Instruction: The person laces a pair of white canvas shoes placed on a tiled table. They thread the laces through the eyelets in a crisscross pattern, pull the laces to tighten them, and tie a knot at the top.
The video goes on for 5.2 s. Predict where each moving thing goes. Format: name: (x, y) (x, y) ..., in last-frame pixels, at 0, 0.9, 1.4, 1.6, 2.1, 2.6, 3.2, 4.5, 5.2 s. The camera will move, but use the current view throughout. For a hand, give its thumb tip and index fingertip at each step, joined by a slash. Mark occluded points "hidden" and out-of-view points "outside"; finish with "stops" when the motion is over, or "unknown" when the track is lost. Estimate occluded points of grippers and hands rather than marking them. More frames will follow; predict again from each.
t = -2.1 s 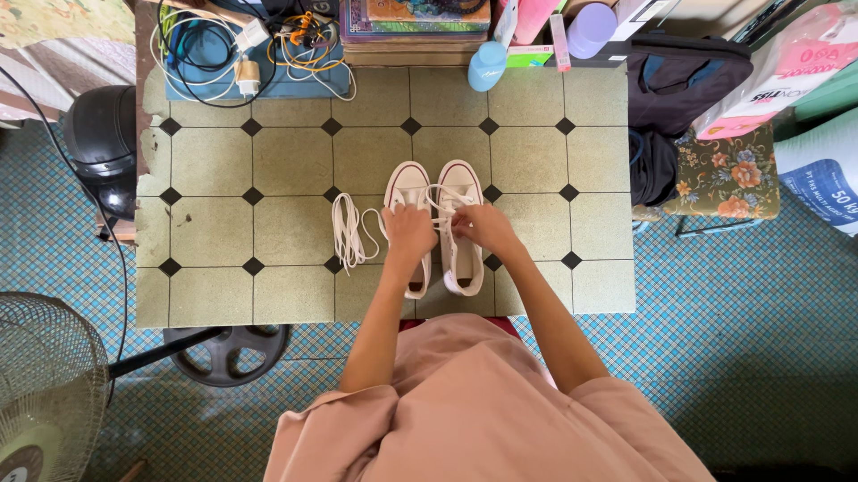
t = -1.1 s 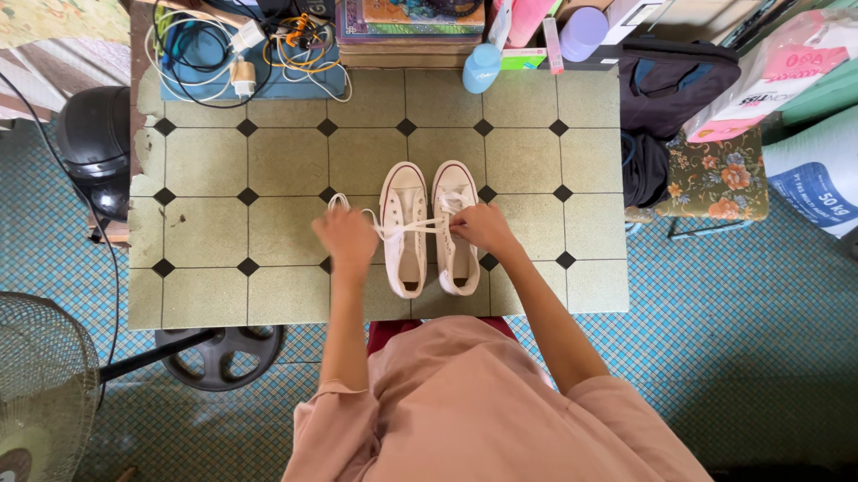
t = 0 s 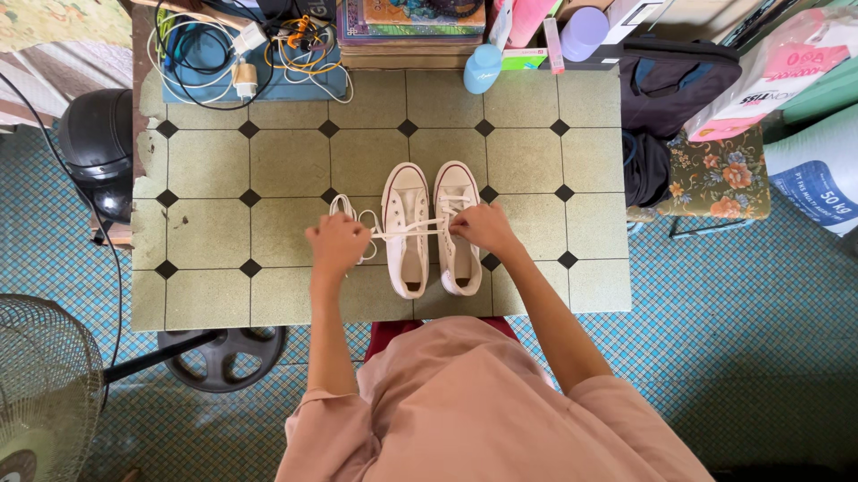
white shoelace: (418, 228) (450, 210) (435, 224) (435, 224) (451, 214) stops
left hand: (363, 236)/(363, 241) (437, 226)/(434, 226) (417, 231)/(408, 235) (415, 233)/(409, 233) (438, 232)/(431, 226) (424, 232)/(420, 231) (416, 228)/(412, 229) (436, 226)/(426, 224) (433, 218)/(423, 210)
right hand: (453, 230)/(455, 233) (455, 232)/(457, 231) (454, 230)/(455, 231) (456, 228)/(456, 226) (469, 219)/(465, 216) (465, 218)/(464, 215) (474, 222)/(470, 215) (457, 232)/(456, 223) (460, 230)/(455, 221)

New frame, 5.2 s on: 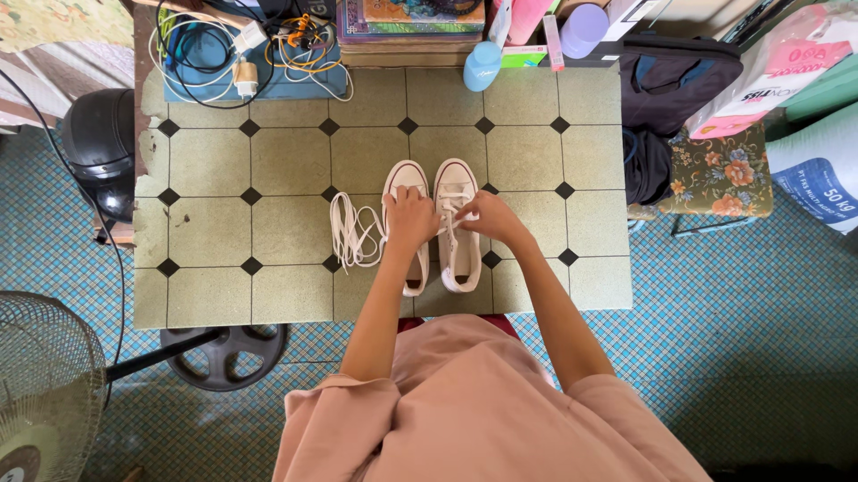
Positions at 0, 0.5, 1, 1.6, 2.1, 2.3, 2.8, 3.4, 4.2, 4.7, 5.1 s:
white shoelace: (452, 217) (448, 213) (440, 209) (448, 208) (449, 207) (442, 195) (425, 201) (455, 209) (468, 219) (471, 225) (479, 230)
left hand: (435, 215)/(425, 208) (438, 207)/(429, 213) (429, 183)/(425, 193) (445, 179)/(441, 195) (441, 182)/(440, 193) (422, 178)/(425, 195) (366, 149)/(371, 167) (467, 218)/(467, 212) (467, 228)/(466, 227) (468, 222)/(463, 223) (451, 216)/(451, 217)
right hand: (462, 228)/(457, 219) (449, 198)/(445, 194) (441, 195)/(438, 204) (457, 213)/(459, 212) (456, 189)/(455, 201) (464, 186)/(463, 200) (460, 200)/(465, 184) (481, 232)/(476, 230) (487, 228)/(480, 233) (490, 232)/(489, 233) (523, 240)/(521, 241)

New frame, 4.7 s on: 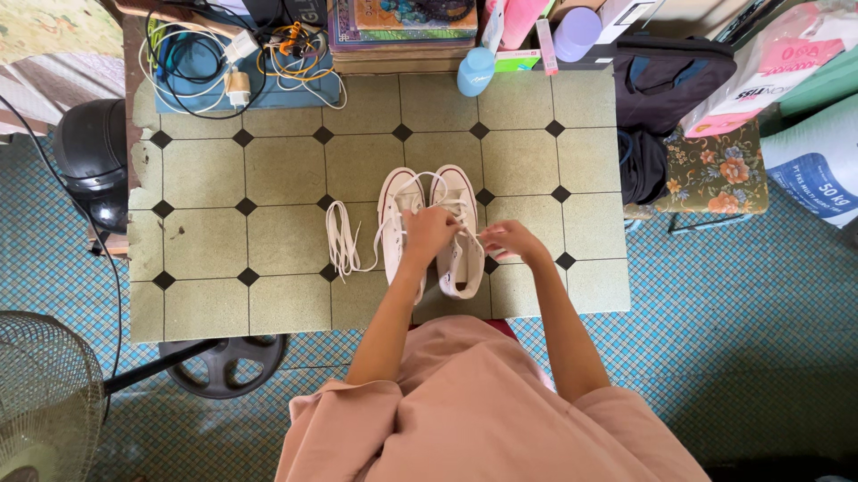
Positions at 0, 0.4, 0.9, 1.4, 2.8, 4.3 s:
left hand: (460, 228)/(455, 228) (443, 222)/(443, 223) (442, 225)/(443, 226) (444, 227)/(444, 228) (452, 226)/(450, 228) (453, 219)/(456, 212)
right hand: (483, 236)/(482, 237) (516, 243)/(514, 244) (513, 239)/(514, 222) (474, 238)/(475, 236) stops

